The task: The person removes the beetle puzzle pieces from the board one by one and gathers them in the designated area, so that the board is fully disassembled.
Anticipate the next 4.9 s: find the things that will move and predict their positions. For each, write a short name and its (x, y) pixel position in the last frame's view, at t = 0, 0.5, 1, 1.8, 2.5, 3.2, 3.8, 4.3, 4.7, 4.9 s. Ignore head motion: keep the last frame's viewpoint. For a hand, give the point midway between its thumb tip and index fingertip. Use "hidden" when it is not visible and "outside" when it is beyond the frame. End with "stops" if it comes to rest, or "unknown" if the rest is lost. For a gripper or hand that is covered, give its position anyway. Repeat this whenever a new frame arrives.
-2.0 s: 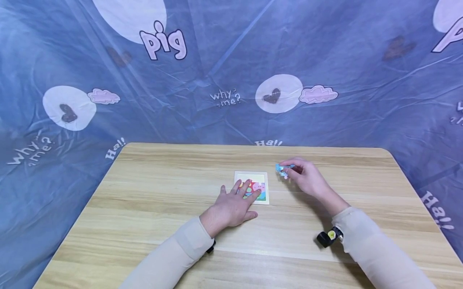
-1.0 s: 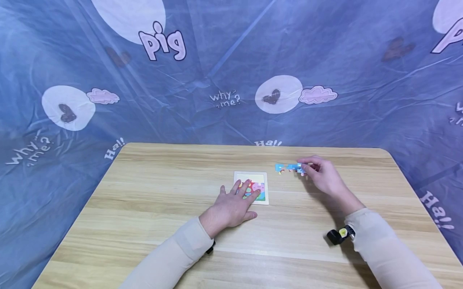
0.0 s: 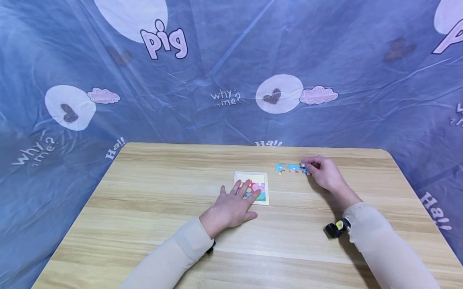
right hand: (311, 164) (311, 164) (310, 166) (310, 167) (310, 166) (310, 169) (309, 166) (297, 166) (284, 168) (279, 168)

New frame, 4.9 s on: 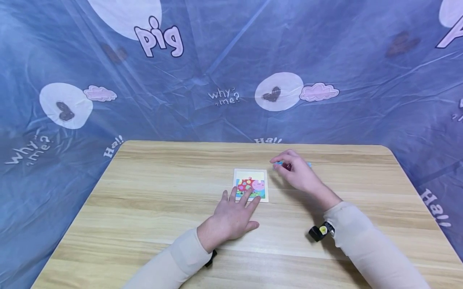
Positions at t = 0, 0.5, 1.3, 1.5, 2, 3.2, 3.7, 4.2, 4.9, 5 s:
blue and red puzzle piece: (240, 184) (240, 184) (240, 184) (240, 184) (239, 183) (239, 182) (240, 181) (243, 178) (259, 179) (261, 180)
right hand: (278, 165) (267, 166) (250, 173) (246, 174) (245, 180) (246, 181) (245, 179) (250, 175) (267, 178) (268, 178)

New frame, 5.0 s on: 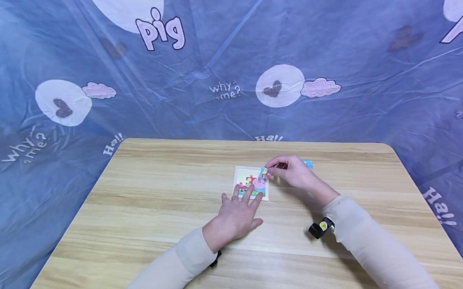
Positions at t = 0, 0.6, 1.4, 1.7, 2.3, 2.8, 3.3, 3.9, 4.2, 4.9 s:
blue and red puzzle piece: (265, 173) (276, 173) (281, 176) (281, 176) (280, 177) (280, 178) (281, 179) (279, 180) (279, 180) hidden
right hand: (272, 170) (284, 171) (288, 173) (288, 173) (288, 174) (288, 176) (288, 176) (283, 173) (277, 173) (266, 174)

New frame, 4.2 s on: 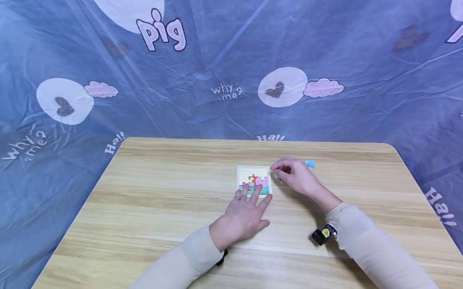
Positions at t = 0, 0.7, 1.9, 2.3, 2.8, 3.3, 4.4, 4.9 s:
left hand: (275, 211) (273, 211) (273, 211) (273, 212) (273, 213) (274, 211) (269, 209) (263, 209)
right hand: (278, 171) (268, 173) (256, 176) (257, 175) (258, 177) (258, 175) (255, 175) (254, 175)

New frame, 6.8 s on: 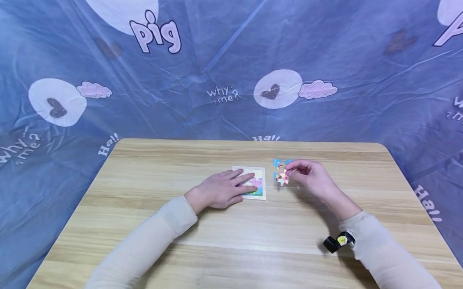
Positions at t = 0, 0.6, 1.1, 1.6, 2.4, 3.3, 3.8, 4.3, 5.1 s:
red spotted puzzle piece: (283, 177) (290, 178) stops
right hand: (292, 173) (299, 174) (299, 173) (299, 172) (300, 172) (294, 176) (286, 177) (271, 179) (260, 180)

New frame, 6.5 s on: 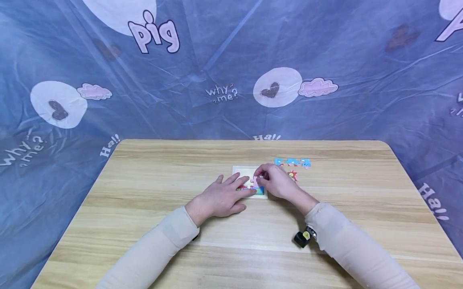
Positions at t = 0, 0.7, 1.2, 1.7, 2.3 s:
pink puzzle piece: (257, 181) (254, 183) (261, 179) (274, 176) (287, 176)
right hand: (261, 179) (262, 181) (269, 177) (281, 174) (296, 174)

